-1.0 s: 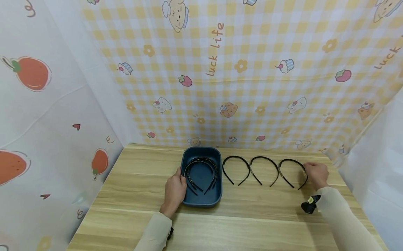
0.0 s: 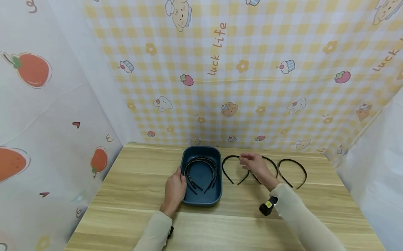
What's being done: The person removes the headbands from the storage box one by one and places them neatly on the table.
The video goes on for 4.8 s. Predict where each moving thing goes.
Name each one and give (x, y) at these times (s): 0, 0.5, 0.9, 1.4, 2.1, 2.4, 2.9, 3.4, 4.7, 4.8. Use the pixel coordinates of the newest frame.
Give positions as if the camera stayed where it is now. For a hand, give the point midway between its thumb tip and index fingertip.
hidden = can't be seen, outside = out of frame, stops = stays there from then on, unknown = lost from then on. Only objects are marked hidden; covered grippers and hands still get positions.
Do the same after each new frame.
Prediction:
right hand: (239, 157) (215, 162) (205, 166) (201, 169) (200, 169) (200, 167) (201, 168) (203, 167) (208, 168) (209, 167)

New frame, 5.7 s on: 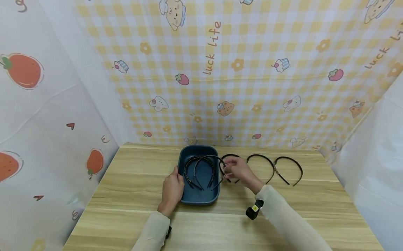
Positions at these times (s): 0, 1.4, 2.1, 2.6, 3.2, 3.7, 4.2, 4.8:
black toothed headband: (210, 171) (232, 179) (237, 186) (236, 194) (236, 197) (236, 199) stops
right hand: (223, 166) (247, 176) (251, 184) (249, 191) (249, 194) (249, 196) (249, 197) (251, 199)

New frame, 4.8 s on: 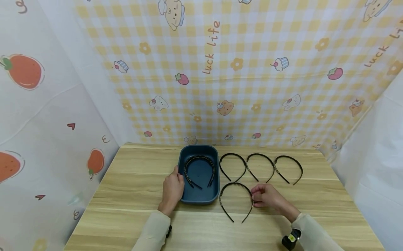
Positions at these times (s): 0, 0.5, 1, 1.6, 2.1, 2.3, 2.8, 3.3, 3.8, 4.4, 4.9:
right hand: (251, 198) (249, 191) (237, 177) (216, 165) (208, 163) (205, 162) (201, 162) (199, 164) (199, 164) (200, 164) (202, 162)

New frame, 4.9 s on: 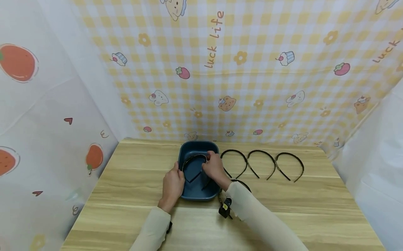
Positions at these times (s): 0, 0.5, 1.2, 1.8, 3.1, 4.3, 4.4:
black comb-tooth headband: (195, 168) (194, 169) (194, 170) (198, 169) (213, 171) (232, 174) (233, 175)
right hand: (202, 158) (200, 161) (203, 161) (208, 161) (226, 166) (244, 171) (246, 171)

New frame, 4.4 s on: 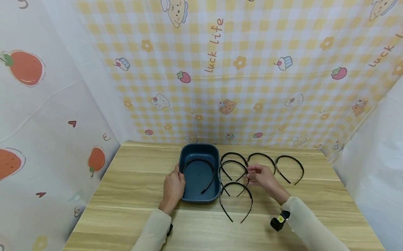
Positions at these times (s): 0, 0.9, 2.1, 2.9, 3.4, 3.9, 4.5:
black comb-tooth headband: (234, 177) (249, 183) (266, 194) (268, 199) stops
right hand: (246, 173) (261, 180) (278, 190) (281, 194) (283, 192) (282, 186) (270, 178)

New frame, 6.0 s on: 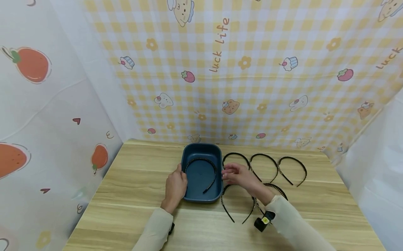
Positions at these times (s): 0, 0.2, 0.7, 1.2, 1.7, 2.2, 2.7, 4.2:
black ridged headband: (201, 174) (201, 174) (201, 174) (200, 173) (198, 168) (197, 167) (199, 167) (216, 170)
right hand: (223, 171) (216, 172) (205, 170) (206, 168) (206, 163) (206, 161) (208, 162) (231, 164)

